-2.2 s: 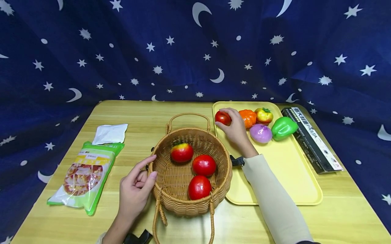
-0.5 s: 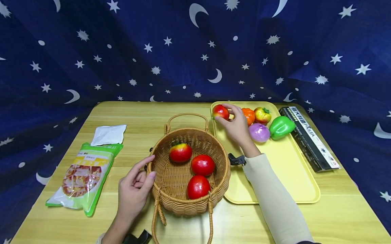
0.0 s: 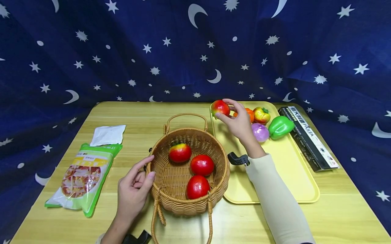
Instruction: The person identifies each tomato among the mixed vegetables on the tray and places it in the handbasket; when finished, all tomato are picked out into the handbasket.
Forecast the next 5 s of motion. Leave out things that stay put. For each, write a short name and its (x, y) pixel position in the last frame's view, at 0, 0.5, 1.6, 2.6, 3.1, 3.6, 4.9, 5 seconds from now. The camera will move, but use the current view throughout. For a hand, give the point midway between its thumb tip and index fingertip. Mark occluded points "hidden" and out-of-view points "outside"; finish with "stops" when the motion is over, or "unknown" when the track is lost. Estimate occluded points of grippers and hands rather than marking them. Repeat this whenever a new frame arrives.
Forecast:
red tomato with yellow-green patch: (220, 110) (224, 104) (209, 105) (179, 141) (175, 151) (171, 158) (179, 176) (179, 176)
right hand: (224, 106) (229, 101) (217, 103) (179, 143) (173, 155) (169, 162) (190, 156) (200, 151)

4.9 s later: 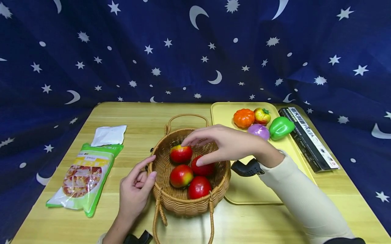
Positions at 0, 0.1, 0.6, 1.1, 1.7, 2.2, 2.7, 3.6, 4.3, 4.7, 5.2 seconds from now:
red-yellow tomato with green stem: (262, 116) (262, 116) (262, 116) (262, 116) (262, 116) (262, 116) (262, 116) (266, 110) (255, 114) (249, 117) (242, 113)
right hand: (193, 156) (203, 151) (254, 115) (271, 105) (266, 107) (264, 110) (264, 111) (269, 104) (256, 109) (250, 112) (240, 109)

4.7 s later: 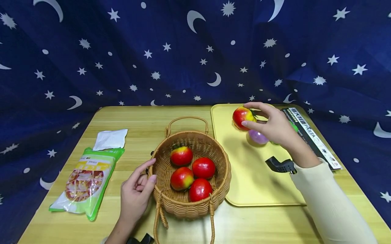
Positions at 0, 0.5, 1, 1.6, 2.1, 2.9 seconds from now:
red-yellow tomato with green stem: (243, 119) (234, 114) (205, 115) (182, 131) (180, 155) hidden
right hand: (248, 114) (238, 111) (208, 112) (181, 128) (177, 154) unknown

